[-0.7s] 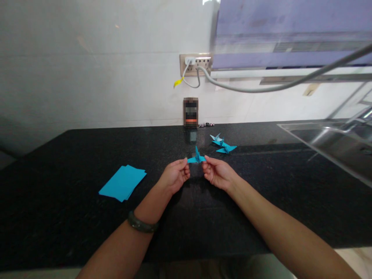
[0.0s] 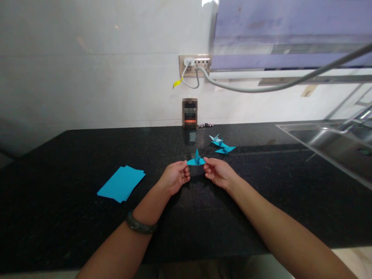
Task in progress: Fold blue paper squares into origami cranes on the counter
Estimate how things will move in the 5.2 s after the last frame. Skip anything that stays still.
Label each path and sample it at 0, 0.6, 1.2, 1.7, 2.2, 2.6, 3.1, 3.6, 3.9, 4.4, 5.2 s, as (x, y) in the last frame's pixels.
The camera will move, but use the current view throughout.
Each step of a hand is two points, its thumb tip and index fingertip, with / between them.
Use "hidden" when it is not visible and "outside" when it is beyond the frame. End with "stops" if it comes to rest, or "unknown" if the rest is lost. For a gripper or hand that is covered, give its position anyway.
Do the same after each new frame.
blue origami crane: (197, 160) (197, 161) (221, 128) (228, 138) stops
blue paper square: (120, 184) (120, 184) (120, 184) (120, 184) (120, 184) (120, 184) (127, 180) (126, 175) (184, 164) (188, 158) (187, 164)
left hand: (187, 162)/(186, 165) (184, 160)/(183, 164) (182, 158)/(182, 162) (184, 158)/(183, 162) (185, 158)/(184, 162) (169, 145)/(165, 146) (139, 187)/(125, 177) (129, 176)/(127, 180) (185, 174)/(189, 166) (166, 147)/(178, 155) (178, 154)/(188, 158)
right hand: (204, 159)/(206, 162) (206, 161)/(208, 164) (225, 126)/(223, 128) (234, 133)/(233, 134) (240, 129)/(242, 129) (200, 155)/(199, 157) (196, 162)/(195, 165) (194, 164)/(194, 168) (195, 155)/(189, 161) (200, 158)/(202, 157) (192, 163)/(196, 164)

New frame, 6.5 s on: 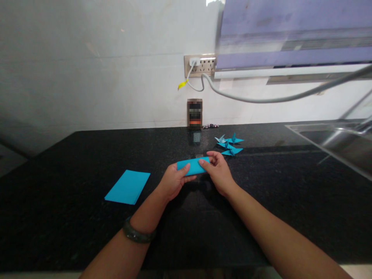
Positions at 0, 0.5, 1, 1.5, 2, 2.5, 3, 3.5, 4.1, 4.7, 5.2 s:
blue paper square: (194, 166) (192, 166) (193, 167) (194, 167) (194, 174) (195, 173) (195, 173) (197, 167) (198, 167) (193, 171) (191, 171)
left hand: (192, 164)/(194, 163) (191, 164)/(192, 163) (192, 165)/(192, 163) (191, 165)/(189, 160) (191, 170)/(192, 168) (192, 170)/(193, 166) (190, 168)/(192, 168) (190, 166)/(191, 167) (195, 168)/(194, 172) (189, 167)/(191, 169) (186, 165)/(188, 168)
right hand: (201, 160)/(206, 155) (201, 160)/(203, 164) (201, 160)/(204, 164) (202, 160)/(204, 163) (200, 165)/(201, 168) (200, 164)/(201, 166) (200, 164)/(201, 166) (192, 169)/(193, 168) (203, 159)/(202, 162) (197, 168)/(195, 171) (198, 168)/(197, 170)

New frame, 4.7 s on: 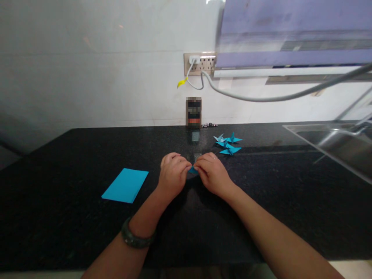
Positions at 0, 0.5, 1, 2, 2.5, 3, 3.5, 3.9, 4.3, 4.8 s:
blue paper square: (192, 170) (190, 169) (190, 174) (192, 178) (198, 164) (192, 167) (187, 167) (194, 176) (193, 178) (183, 168)
left hand: (188, 166)/(190, 167) (185, 164)/(187, 166) (186, 162)/(187, 159) (195, 167)/(193, 172) (195, 169)/(190, 173) (193, 165)/(192, 167) (188, 162)/(186, 167) (196, 169)/(196, 173) (197, 171)/(197, 173) (186, 162)/(186, 162)
right hand: (196, 167)/(194, 169) (197, 166)/(196, 169) (195, 169)/(193, 172) (196, 163)/(197, 166) (208, 153)/(209, 158) (191, 177)/(200, 181) (189, 174)/(195, 180) (200, 158)/(203, 168) (199, 160)/(199, 167) (194, 176)/(186, 173)

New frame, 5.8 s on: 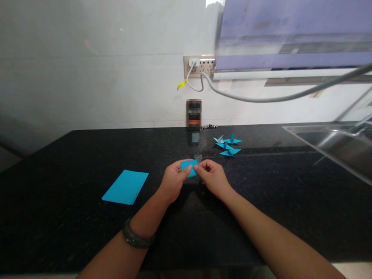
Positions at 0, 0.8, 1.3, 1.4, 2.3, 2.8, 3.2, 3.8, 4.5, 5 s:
blue paper square: (189, 168) (190, 171) (193, 175) (194, 179) (189, 173) (189, 174) (193, 180) (191, 173) (193, 181) (182, 167)
left hand: (194, 167)/(193, 161) (193, 166)/(193, 163) (195, 170)/(195, 170) (195, 172)/(196, 173) (188, 167)/(190, 170) (188, 168)/(190, 170) (192, 171)/(194, 174) (189, 167)/(190, 170) (193, 171)/(192, 174) (181, 161)/(181, 163)
right hand: (195, 166)/(198, 172) (196, 164)/(197, 166) (198, 166)/(198, 170) (198, 169)/(198, 172) (194, 173)/(197, 174) (194, 169)/(199, 171) (197, 169)/(197, 175) (200, 169)/(198, 171) (197, 172)/(196, 177) (207, 166)/(206, 168)

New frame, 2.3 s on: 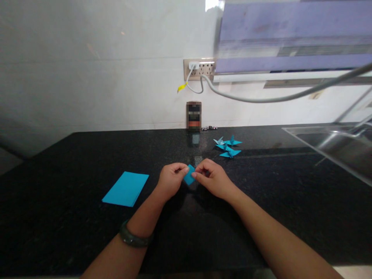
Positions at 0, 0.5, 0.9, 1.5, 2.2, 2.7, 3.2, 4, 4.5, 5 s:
blue paper square: (189, 174) (189, 176) (193, 181) (191, 174) (193, 183) (182, 169) (191, 174) (194, 181) (189, 172) (184, 168)
left hand: (188, 169)/(190, 171) (188, 169)/(190, 171) (192, 173)/(194, 176) (189, 168)/(190, 171) (193, 173)/(193, 176) (181, 162)/(181, 165) (188, 166)/(187, 168) (193, 173)/(193, 175) (185, 165)/(184, 168) (182, 161)/(180, 166)
right hand: (194, 174)/(197, 176) (194, 170)/(199, 172) (197, 170)/(197, 176) (200, 170)/(198, 173) (197, 173)/(197, 178) (207, 168)/(206, 170) (197, 164)/(197, 169) (196, 172)/(196, 175) (199, 166)/(197, 172) (199, 166)/(201, 174)

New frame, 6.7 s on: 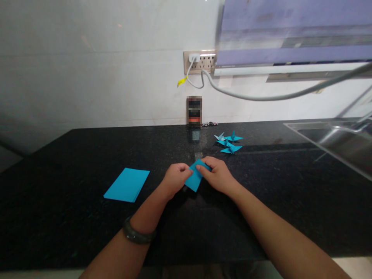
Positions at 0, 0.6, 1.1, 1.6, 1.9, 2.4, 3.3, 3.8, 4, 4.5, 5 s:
blue paper square: (196, 176) (197, 176) (194, 181) (194, 181) (194, 182) (193, 185) stops
left hand: (193, 171)/(191, 176) (198, 173)/(198, 174) (192, 176)/(194, 179) (189, 185)/(190, 178) stops
right hand: (197, 170)/(195, 165) (200, 164)/(200, 166) (200, 171)/(201, 173) (199, 174)/(202, 176) (200, 176)/(199, 172) (201, 180)/(195, 179) (201, 187)/(196, 186) (204, 191)/(197, 190) stops

